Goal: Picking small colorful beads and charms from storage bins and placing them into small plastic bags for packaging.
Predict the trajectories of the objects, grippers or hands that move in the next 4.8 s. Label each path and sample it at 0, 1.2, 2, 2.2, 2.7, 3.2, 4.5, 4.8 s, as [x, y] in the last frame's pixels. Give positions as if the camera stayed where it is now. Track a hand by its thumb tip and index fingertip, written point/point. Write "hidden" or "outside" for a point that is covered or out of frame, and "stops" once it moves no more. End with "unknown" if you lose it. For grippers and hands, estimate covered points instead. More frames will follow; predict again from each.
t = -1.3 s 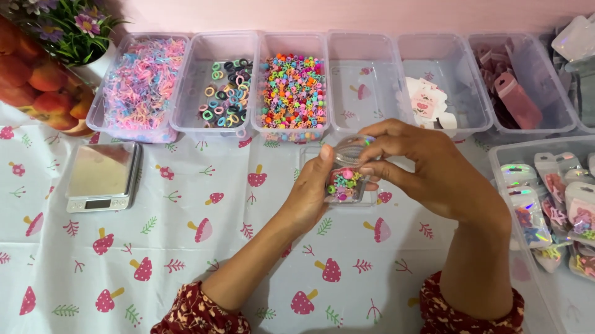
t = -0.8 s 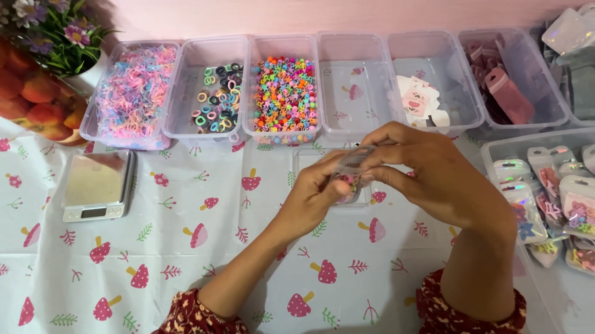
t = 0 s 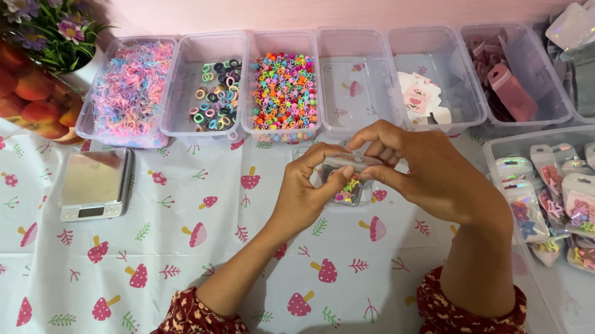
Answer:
small plastic bag filled with colorful beads: [347, 183] [495, 165] [544, 273] stops
empty holographic zip bag: hidden hidden hidden hidden hidden [587, 79] [538, 45] [575, 59]
left hand: [350, 168]/[354, 162] [308, 149]/[304, 131] [327, 156]/[322, 136] [336, 155]/[329, 130] [411, 143]/[408, 116] [411, 149]/[410, 123] [400, 178]/[398, 140] [371, 155]/[368, 121]
right hand: [363, 170]/[351, 151] [545, 153]/[518, 136] [572, 110]/[553, 109] [532, 102]/[517, 103] [566, 88]/[558, 77] [567, 88]/[569, 87] [552, 60]/[561, 5] [570, 83]/outside

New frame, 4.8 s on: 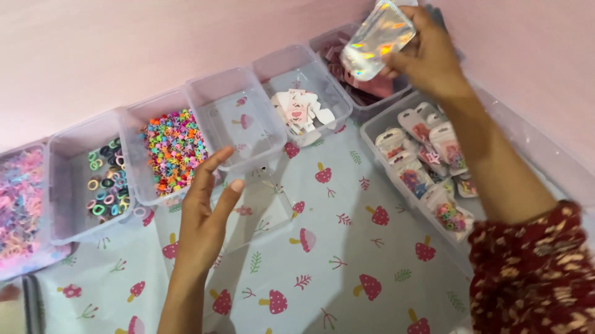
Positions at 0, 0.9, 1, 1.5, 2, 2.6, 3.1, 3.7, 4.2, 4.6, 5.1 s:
empty holographic zip bag: [377, 41] [223, 199] [228, 201] [249, 197] [230, 197] [219, 191] [229, 187] [218, 177] [167, 219] [170, 218] [172, 220]
left hand: [240, 182]/[233, 151] [203, 192]/[192, 153] [207, 194]/[215, 168] [222, 186]/[225, 187] [202, 187]/[212, 184] [195, 187]/[236, 153] [224, 193]/[247, 196] [209, 186]/[232, 163] [132, 210]/[176, 188] [142, 209]/[183, 191] [145, 210]/[185, 192]
right hand: [384, 59]/[388, 16] [227, 158]/[221, 149] [237, 162]/[230, 143] [245, 162]/[236, 165] [242, 197]/[232, 190] [229, 191]/[221, 191] [226, 197]/[229, 203] [241, 187]/[229, 177] [194, 167]/[185, 161] [197, 166]/[179, 159] [181, 156]/[170, 146]

